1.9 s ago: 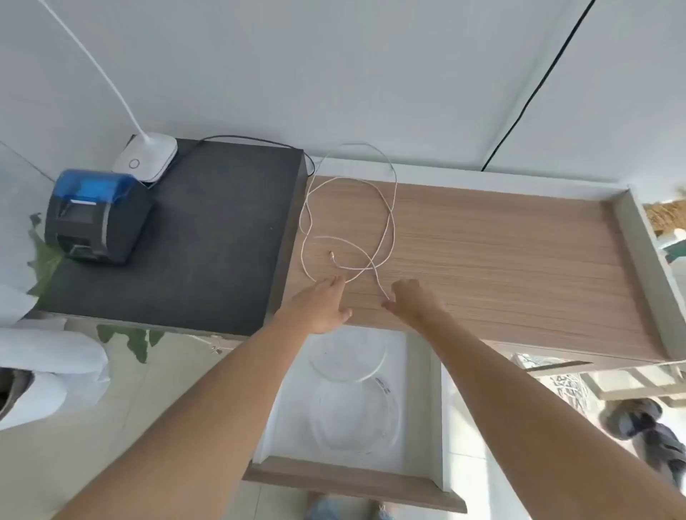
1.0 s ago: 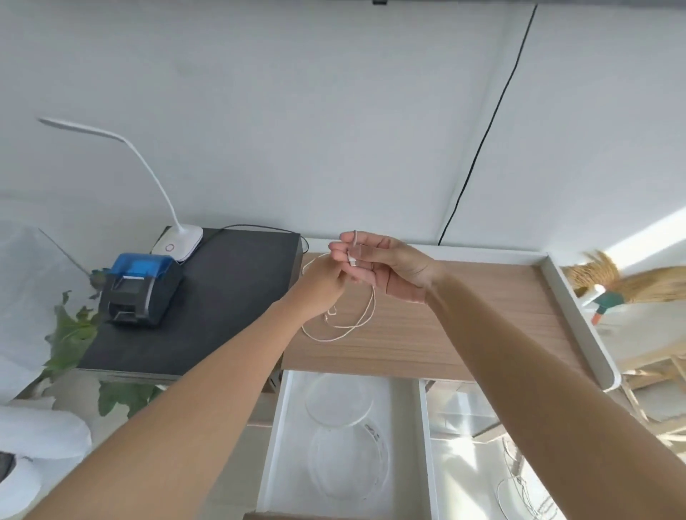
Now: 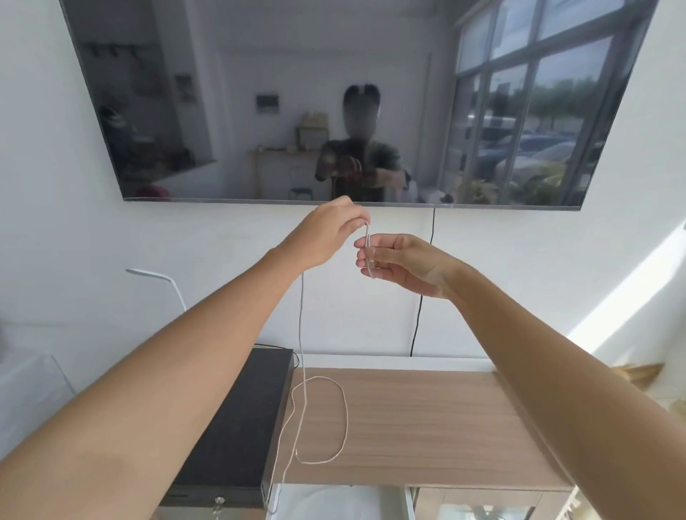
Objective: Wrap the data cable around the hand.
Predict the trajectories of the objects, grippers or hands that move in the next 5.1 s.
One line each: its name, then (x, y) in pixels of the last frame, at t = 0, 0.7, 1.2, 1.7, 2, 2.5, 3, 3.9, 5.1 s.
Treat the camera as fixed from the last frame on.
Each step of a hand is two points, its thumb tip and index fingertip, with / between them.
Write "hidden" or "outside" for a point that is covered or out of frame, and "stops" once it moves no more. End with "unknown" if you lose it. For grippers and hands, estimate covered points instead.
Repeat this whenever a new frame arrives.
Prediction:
white data cable: (303, 332) (296, 333) (318, 316) (387, 212) (386, 239) (373, 237) (393, 221) (382, 208) (369, 208)
left hand: (360, 217)/(365, 225) (375, 244)/(378, 256) (374, 213)/(381, 219) (385, 234)/(388, 252) (377, 229)/(377, 239) (369, 210)/(373, 220) (383, 249)/(389, 263) (376, 227)/(379, 245) (367, 234)/(370, 251)
right hand: (365, 252)/(354, 250) (391, 240)/(388, 251) (379, 244)/(364, 248) (387, 202)/(378, 192) (391, 240)/(377, 249) (388, 212)/(356, 226) (428, 180)/(380, 204) (433, 170)/(370, 190) (421, 168)/(353, 191)

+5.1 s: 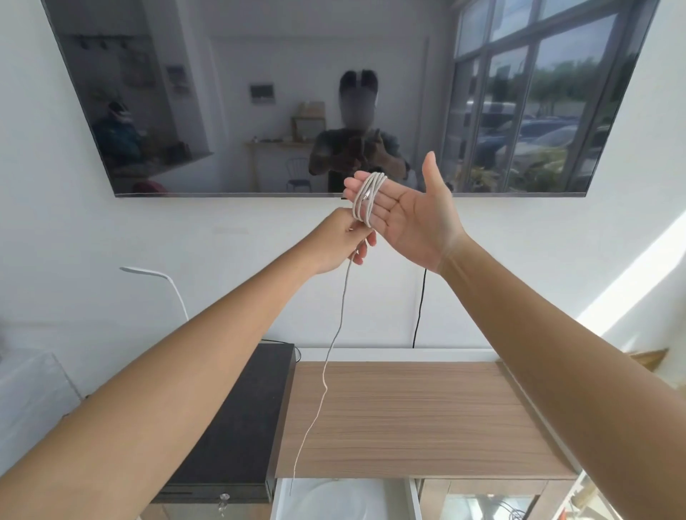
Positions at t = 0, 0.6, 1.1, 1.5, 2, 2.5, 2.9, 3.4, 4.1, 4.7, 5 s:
white data cable: (368, 199) (373, 240) (367, 223) (383, 205) (360, 246) (363, 206) (365, 246) (348, 218) (363, 258) (357, 224) (371, 233)
left hand: (366, 226)/(370, 244) (363, 228)/(365, 241) (350, 211)/(365, 223) (375, 235)/(377, 253) (356, 210)/(357, 221) (361, 240)/(367, 259) (350, 207)/(343, 221) (337, 232)/(337, 243) (351, 233)/(348, 243) (353, 249)/(363, 263) (361, 263)/(368, 282)
right hand: (422, 155)/(351, 182) (392, 186)/(349, 244) (406, 168)/(342, 219) (417, 155)/(363, 192) (384, 188)/(338, 251) (411, 154)/(347, 190) (384, 191)/(344, 246) (398, 169)/(330, 204) (374, 209)/(344, 259) (404, 172)/(336, 213) (392, 187)/(351, 223)

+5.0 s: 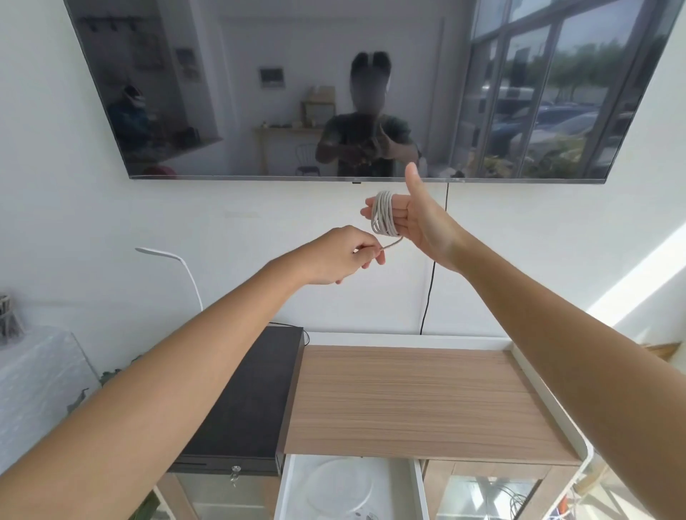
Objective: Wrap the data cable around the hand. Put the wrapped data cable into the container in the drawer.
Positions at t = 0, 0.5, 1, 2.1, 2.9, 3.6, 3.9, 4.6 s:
white data cable: (384, 214) (367, 247) (397, 207) (387, 231) (388, 233) (359, 250) (360, 246) (386, 243)
left hand: (374, 245)/(380, 264) (347, 206)/(352, 216) (363, 243)/(372, 254) (391, 231)/(383, 237) (384, 221)/(391, 202) (358, 262)/(359, 249) (365, 251)/(364, 251) (350, 276)/(359, 273)
right hand: (407, 168)/(364, 205) (383, 193)/(347, 252) (382, 188)/(385, 202) (381, 218)/(374, 224) (383, 199)/(374, 222) (363, 237)/(360, 251) (369, 229)/(365, 248) (397, 228)/(389, 243)

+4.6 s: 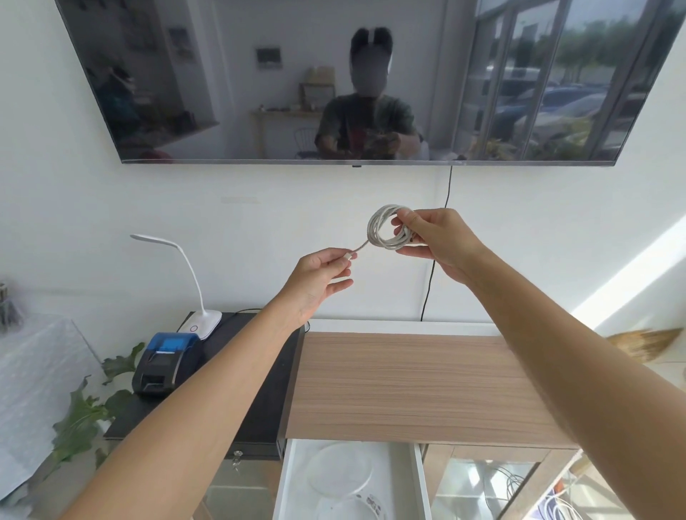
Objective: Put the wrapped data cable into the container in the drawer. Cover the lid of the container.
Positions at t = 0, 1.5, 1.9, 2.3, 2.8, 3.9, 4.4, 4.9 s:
white data cable: (388, 227) (354, 519) outside (346, 518) (342, 488) stops
translucent round plastic lid: (339, 470) (339, 470) (339, 470) (339, 470) (338, 469) (348, 492) stops
clear round plastic container: (348, 507) (348, 507) (348, 507) (348, 507) (348, 507) (345, 478) stops
left hand: (350, 262)/(360, 259) outside/(342, 517) outside outside (312, 472)/(303, 484) (317, 492)/(309, 499) (315, 495)/(308, 497) (313, 496)/(309, 497)
right hand: (399, 212)/(391, 228) outside/(369, 518) outside outside (361, 462)/(377, 460) (375, 491)/(385, 496) (375, 497)/(388, 501) (376, 496)/(393, 511)

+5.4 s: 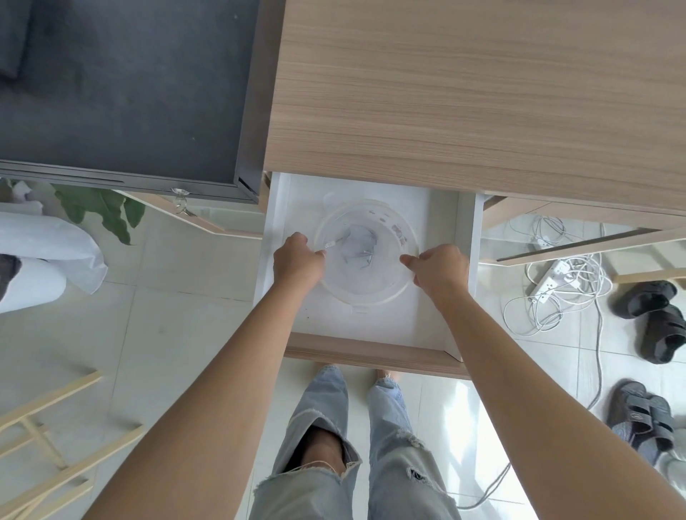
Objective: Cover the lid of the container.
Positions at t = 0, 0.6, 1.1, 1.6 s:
left hand: (320, 247)/(303, 237) (367, 315)/(362, 251) (352, 313)/(360, 256) (361, 248)/(329, 205)
right hand: (405, 258)/(421, 275) (388, 230)/(405, 205) (386, 234)/(397, 215) (388, 232)/(400, 212)

